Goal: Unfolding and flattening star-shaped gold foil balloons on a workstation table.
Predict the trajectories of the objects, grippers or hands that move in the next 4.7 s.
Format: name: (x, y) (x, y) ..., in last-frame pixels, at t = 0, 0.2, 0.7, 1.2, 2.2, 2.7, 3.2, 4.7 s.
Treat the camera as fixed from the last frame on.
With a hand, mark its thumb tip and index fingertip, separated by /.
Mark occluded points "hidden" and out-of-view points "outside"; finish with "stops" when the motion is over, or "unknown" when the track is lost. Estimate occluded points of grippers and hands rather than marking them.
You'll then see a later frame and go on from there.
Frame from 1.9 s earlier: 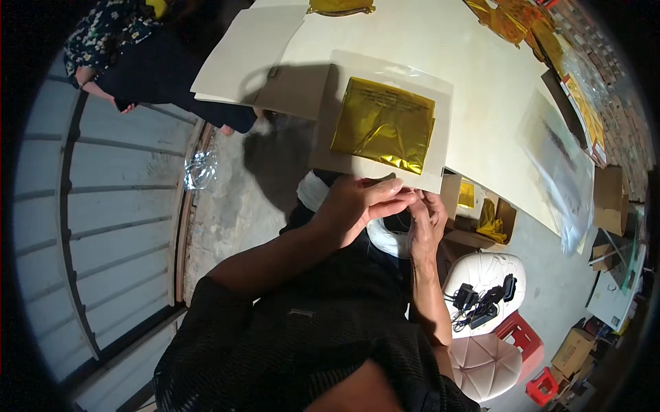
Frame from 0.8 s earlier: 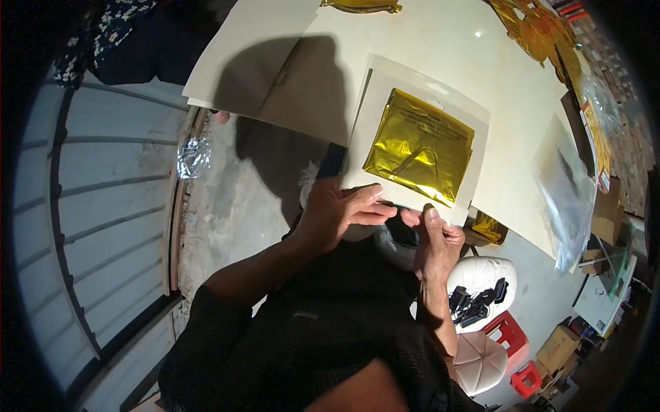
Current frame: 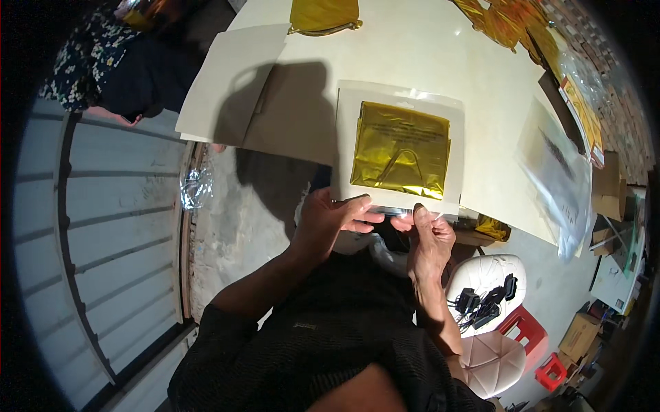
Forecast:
clear bag with card and folded gold foil balloon: (400, 150) (403, 148) (410, 144) (413, 148) stops
left hand: (365, 194)/(370, 192) (369, 194)/(371, 191) (374, 189)/(378, 184) (380, 195)/(384, 190) (387, 201)/(389, 191) (411, 291)/(422, 292) (414, 288)/(411, 295) (359, 196)/(356, 200)
right hand: (421, 209)/(411, 211) (423, 206)/(413, 208) (503, 394)/(493, 380) outside outside (422, 341)/(376, 313) (395, 356)/(369, 353) (470, 258)/(452, 272)

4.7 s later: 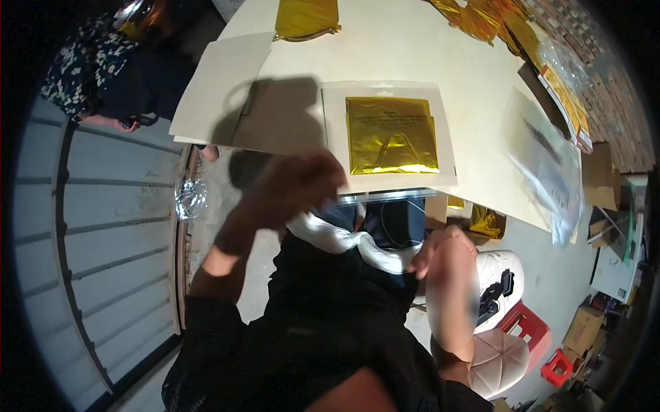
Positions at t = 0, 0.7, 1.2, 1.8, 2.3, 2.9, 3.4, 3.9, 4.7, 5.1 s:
clear bag with card and folded gold foil balloon: (391, 136) (395, 141) (387, 149) (390, 145) (388, 145) (397, 146) (403, 141) (399, 136) (413, 132) (414, 133)
left hand: (341, 183)/(339, 189) (343, 96)/(338, 80) (354, 80)/(353, 83) (404, 83)/(394, 93) (415, 90)/(399, 98) (403, 87)/(409, 90) (404, 83)/(409, 90) (408, 82)/(414, 89) (411, 75)/(413, 85) (411, 78)/(406, 87)
right hand: (457, 239)/(441, 257) (427, 197)/(416, 204) (416, 203)/(408, 205) (413, 201)/(405, 203) (411, 201)/(402, 202) (418, 199)/(410, 201) (425, 194)/(415, 193) (416, 191)/(410, 189) (416, 185)/(411, 182) (414, 185)/(409, 181)

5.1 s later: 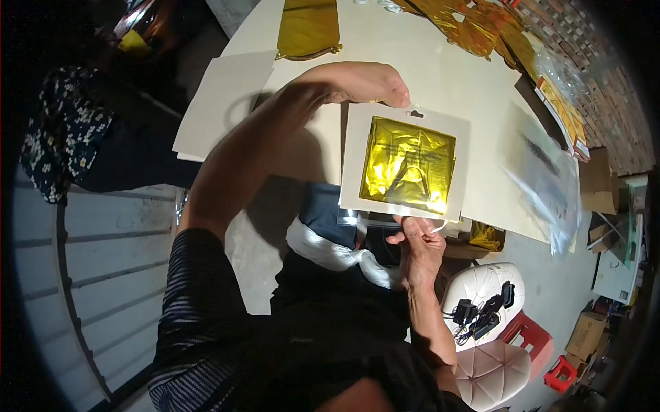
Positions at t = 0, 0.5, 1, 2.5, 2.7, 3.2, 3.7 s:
clear bag with card and folded gold foil balloon: (407, 166) (408, 161) (407, 148) stops
left hand: (404, 107)/(399, 114) (388, 103)/(393, 104) (391, 128)/(400, 94) (374, 197)/(404, 143) (379, 196)/(401, 136) (379, 197)/(400, 133) (380, 190)/(392, 133)
right hand: (409, 217)/(404, 212) (412, 212)/(408, 207) (443, 235)/(449, 229) (415, 204)/(444, 172) (431, 206)/(448, 192) (441, 196)/(465, 185) (443, 201)/(460, 182)

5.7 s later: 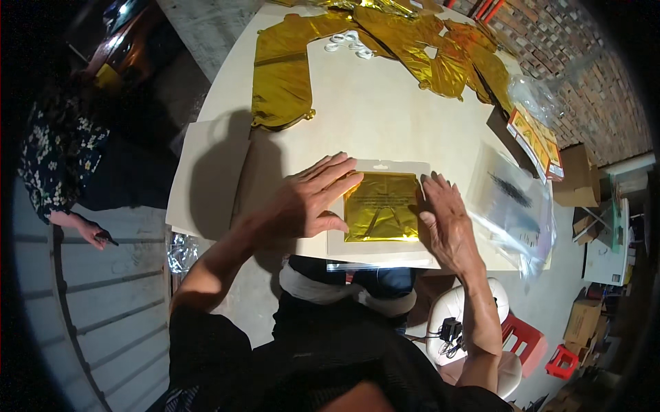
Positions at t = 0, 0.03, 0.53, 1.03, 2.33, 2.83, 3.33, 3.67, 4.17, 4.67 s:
thin white plastic straw: hidden hidden hidden hidden hidden hidden hidden (443, 247) (426, 259) (424, 262)
left hand: (339, 228)/(358, 174) (338, 229)/(357, 175) (333, 228)/(348, 176) (327, 213)/(336, 170) (331, 215)/(340, 171) (333, 203)/(341, 176) (324, 178)/(335, 161) (357, 211)/(377, 181) (378, 245)/(405, 204) (380, 264)/(413, 219)
right hand: (420, 213)/(425, 183) (424, 210)/(429, 181) (502, 166)/(503, 149) (531, 97)/(528, 94) (520, 98)/(525, 99) (529, 93)/(534, 93) (528, 158)/(527, 152) (462, 266)/(460, 253) (434, 270)/(437, 261) (432, 279)/(433, 268)

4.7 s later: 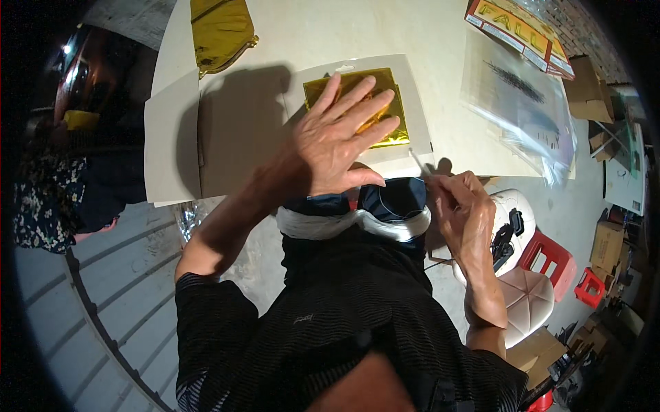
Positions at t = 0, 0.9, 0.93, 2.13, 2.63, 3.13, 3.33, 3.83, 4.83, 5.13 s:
thin white plastic straw: (425, 171) (425, 149) (425, 149) (421, 149) (419, 155) (421, 149) (419, 147) (416, 147) (418, 143) hidden
left hand: (372, 181)/(398, 119) (380, 154)/(393, 106) (380, 150)/(393, 99) unknown
right hand: (438, 190)/(437, 177) (433, 168)/(440, 168) (433, 166)/(440, 167) (431, 167)/(442, 172) (424, 162)/(433, 166) (424, 155)/(432, 158) (424, 152)/(431, 154) (421, 149)/(430, 152) (424, 148)/(436, 140) (434, 166)/(436, 154)

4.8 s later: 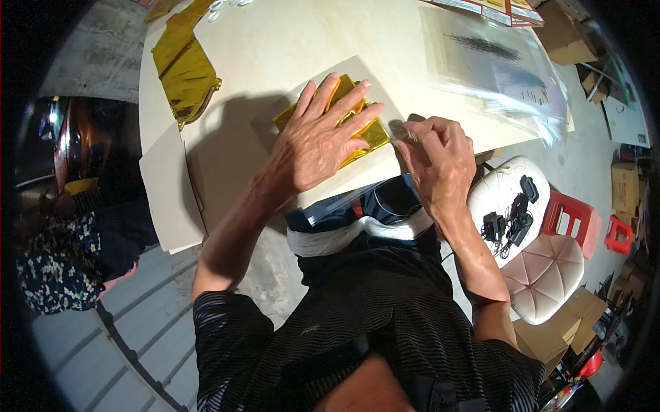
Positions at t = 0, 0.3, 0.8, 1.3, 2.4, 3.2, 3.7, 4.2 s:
thin translucent adhesive backing strip: hidden hidden (369, 191) (372, 186) (390, 275) (357, 278) (276, 312) (279, 278)
right hand: (405, 141)/(413, 131) (421, 157)/(418, 145) (448, 173)/(438, 171) (450, 165)/(442, 159) (444, 307)/(454, 294) (375, 316)/(392, 292) (298, 330)/(299, 327) (351, 210)/(341, 203)

